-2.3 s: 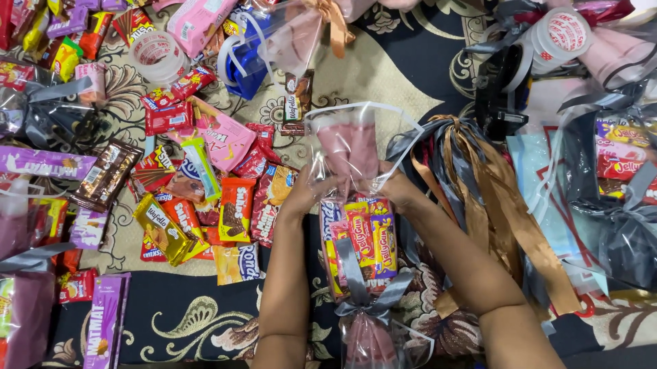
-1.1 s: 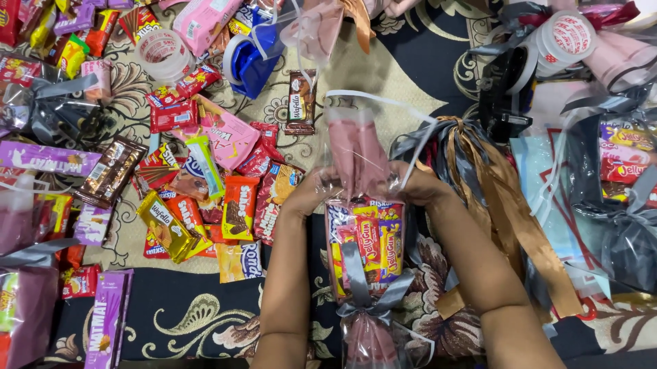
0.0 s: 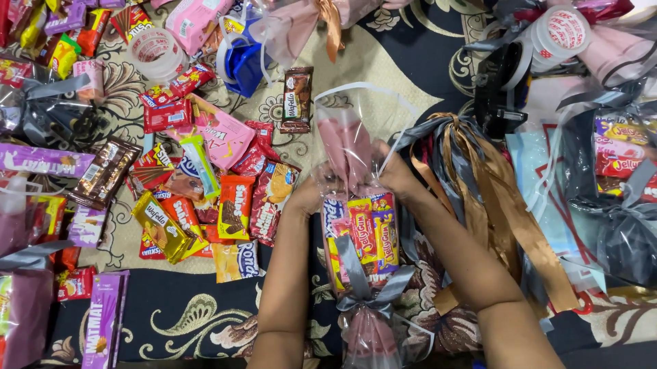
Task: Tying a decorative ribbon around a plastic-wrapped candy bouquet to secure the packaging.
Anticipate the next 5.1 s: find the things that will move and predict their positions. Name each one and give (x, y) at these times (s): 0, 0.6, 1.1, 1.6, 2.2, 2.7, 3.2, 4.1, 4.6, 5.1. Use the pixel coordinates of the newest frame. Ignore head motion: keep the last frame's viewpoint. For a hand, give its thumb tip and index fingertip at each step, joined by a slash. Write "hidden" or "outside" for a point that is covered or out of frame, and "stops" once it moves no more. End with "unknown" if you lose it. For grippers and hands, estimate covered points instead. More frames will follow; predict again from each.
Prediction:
left hand: (347, 191)/(347, 171) (352, 192)/(351, 179) (351, 198)/(348, 185) (341, 195)/(342, 176) (350, 192)/(353, 181) (349, 190)/(348, 178) (345, 194)/(347, 169) (347, 188)/(348, 172) (341, 170)/(342, 144) (333, 174)/(319, 168)
right hand: (355, 187)/(362, 153) (371, 183)/(373, 178) (375, 200)/(365, 189) (390, 166)/(378, 171) (385, 184)/(372, 178) (357, 186)/(363, 176) (353, 199)/(358, 183) (351, 187)/(367, 177) (351, 181)/(369, 173) (354, 172)/(372, 164)

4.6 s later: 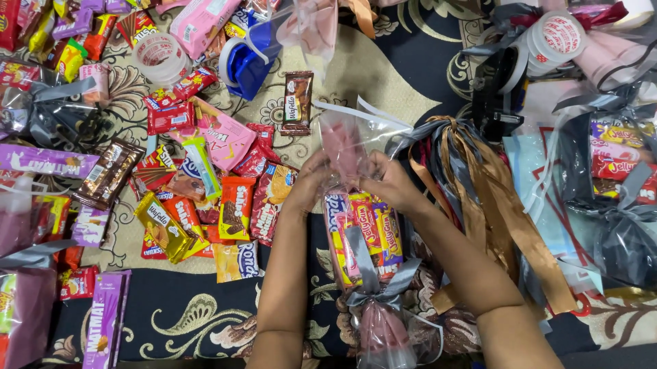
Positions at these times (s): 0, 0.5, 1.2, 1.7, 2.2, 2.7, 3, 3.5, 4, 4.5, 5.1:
plastic-wrapped candy bouquet with pink ends and grey bow: (363, 236) (366, 227) (363, 227) (363, 228) (360, 230) (363, 231) (362, 232) (363, 230) (363, 229) (362, 226) (362, 223)
left hand: (340, 171)/(341, 146) (332, 175)/(319, 169) (351, 177)/(341, 171) (350, 180)/(341, 168) (345, 184)/(340, 176) (348, 184)/(338, 168) (351, 179)/(347, 182) (353, 181)/(346, 178) (349, 183)/(346, 175) (351, 170)/(349, 164) (352, 164)/(328, 149)
right hand: (350, 182)/(368, 174) (353, 172)/(371, 165) (346, 174)/(367, 166) (351, 176)/(367, 167) (366, 173)/(358, 173) (362, 177)/(361, 161) (364, 180)/(363, 166) (358, 181)/(367, 172) (365, 168)/(369, 161) (369, 178)/(360, 164) (360, 164)/(359, 159)

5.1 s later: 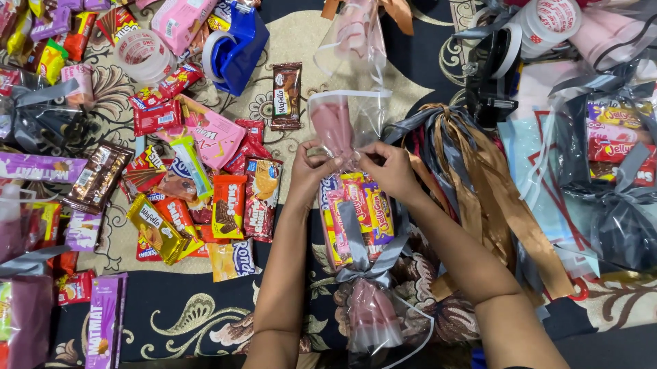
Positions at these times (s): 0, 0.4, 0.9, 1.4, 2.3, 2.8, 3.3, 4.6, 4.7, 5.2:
plastic-wrapped candy bouquet with pink ends and grey bow: (357, 217) (357, 217) (359, 218) (360, 218) (362, 222) (359, 224) (357, 223) (357, 235) stops
left hand: (344, 159)/(320, 143) (340, 159)/(327, 165) (351, 172)/(336, 161) (349, 168)/(343, 158) (352, 177)/(346, 170) (342, 171)/(334, 161) (340, 164)/(339, 160) (344, 185)/(345, 171) (341, 184)/(342, 172) (350, 192)/(350, 180)
right hand: (353, 158)/(352, 153) (350, 174)/(356, 162) (355, 158)/(362, 159) (360, 164)/(362, 157) (359, 170)/(367, 164) (354, 172)/(361, 165) (358, 161)/(365, 160) (349, 182)/(362, 135) (348, 182)/(360, 136) (413, 115)/(392, 117)

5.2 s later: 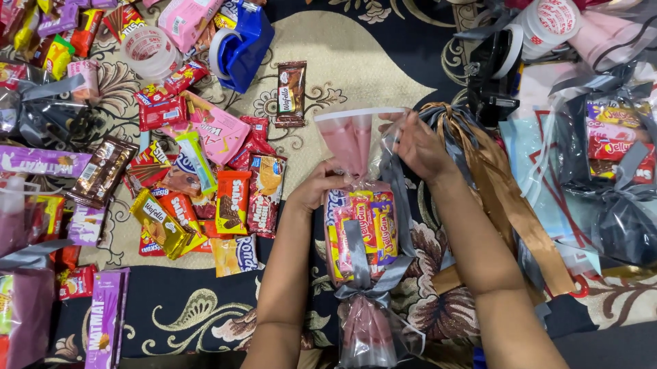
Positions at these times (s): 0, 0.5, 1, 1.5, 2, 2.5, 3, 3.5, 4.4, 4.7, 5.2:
plastic-wrapped candy bouquet with pink ends and grey bow: (361, 233) (364, 234) (364, 232) (355, 228) (353, 227) (354, 226) (353, 224) (354, 224) (340, 214) (340, 216) (335, 205)
bundle of gold, grey and red ribbons: (473, 178) (473, 178) (473, 178) (462, 186) (462, 189) (476, 190) (454, 188) (459, 187) (452, 193) (452, 194) (446, 193)
left hand: (351, 187)/(352, 175) (355, 181)/(361, 169) (360, 178)/(358, 173) (350, 171)/(345, 168) (341, 171)/(342, 163) (341, 168)/(344, 158) (342, 168)/(347, 155) (340, 167)/(345, 153) (320, 156)/(320, 152) (321, 155)/(322, 151) (305, 148)/(304, 147)
right hand: (414, 112)/(393, 113) (336, 114)/(347, 90) (337, 105)/(343, 106) (440, 115)/(443, 111) (443, 139)/(451, 141) (405, 160)/(414, 151) (432, 134)/(438, 129) (450, 132)/(454, 125) (430, 146)/(427, 134) stops

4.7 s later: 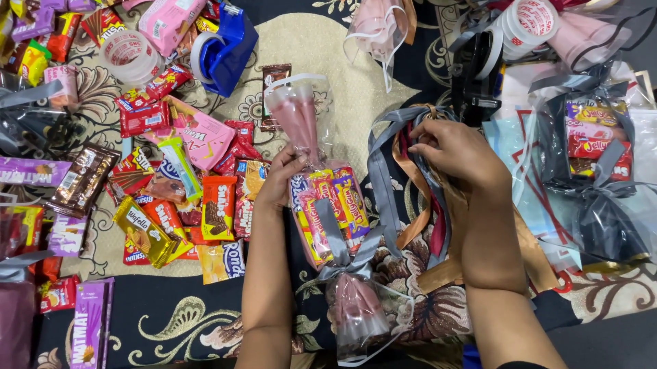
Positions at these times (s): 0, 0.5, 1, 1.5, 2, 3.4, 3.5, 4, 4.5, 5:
plastic-wrapped candy bouquet with pink ends and grey bow: (328, 217) (324, 207) (330, 219) (333, 219) (337, 218) (345, 221) stops
single grey satin ribbon: (375, 158) (375, 158) (374, 154) (378, 123) (372, 131) (321, 177) (320, 175) (316, 167) (325, 156) (314, 181)
bundle of gold, grey and red ribbons: (438, 193) (433, 192) (463, 182) (433, 178) (436, 195) (457, 190) stops
left hand: (308, 157)/(309, 153) (292, 150)/(291, 149) (311, 162)/(313, 152) (314, 160)/(315, 153) (317, 158)/(318, 152) (329, 169)/(331, 156) (331, 166)/(332, 153) (331, 163)/(333, 155) (331, 165)/(331, 164) (335, 161)/(324, 155)
right hand: (416, 148)/(413, 138) (416, 149)/(411, 138) (392, 144)/(388, 135) (437, 87)/(436, 94) (387, 114)/(391, 115) (335, 172)/(335, 170) (332, 169)/(332, 167) (356, 155)/(346, 151) (361, 162)/(361, 158) (332, 171)/(333, 171)

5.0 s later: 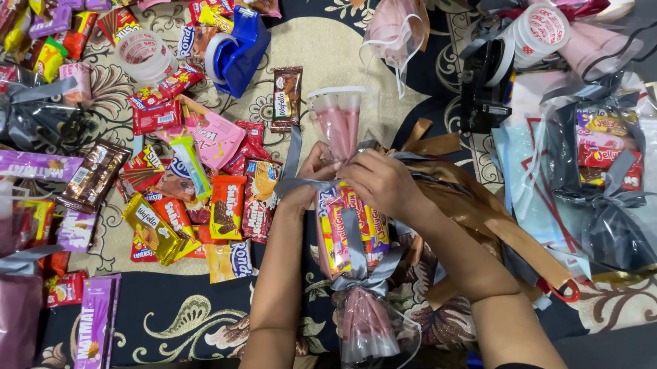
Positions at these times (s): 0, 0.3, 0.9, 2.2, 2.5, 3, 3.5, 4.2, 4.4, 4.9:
plastic-wrapped candy bouquet with pink ends and grey bow: (353, 225) (352, 225) (355, 228) (338, 222) (339, 223) (340, 221) stops
single grey satin ribbon: (324, 184) (325, 178) (348, 172) (388, 162) (392, 160) (385, 156) (423, 151) (341, 170) (353, 167) (364, 162)
bundle of gold, grey and red ribbons: (470, 197) (470, 197) (470, 197) (488, 200) (475, 210) (460, 202) stops
left hand: (344, 165)/(333, 160) (343, 165)/(331, 164) (334, 163)/(343, 156) (312, 159)/(321, 150) (315, 158)/(325, 153) (317, 158)/(325, 148) (315, 156)/(318, 142) (320, 155)/(322, 145) (316, 158)/(319, 144) (315, 161)/(317, 143)
right hand: (343, 176)/(343, 175) (345, 171)/(343, 172) (370, 173)/(364, 171) (525, 158)/(538, 140) (452, 143)/(456, 111) (450, 138)/(452, 121) (607, 76)/(604, 87) (350, 175)/(354, 166) (371, 167)/(379, 167) (392, 156)/(395, 161)

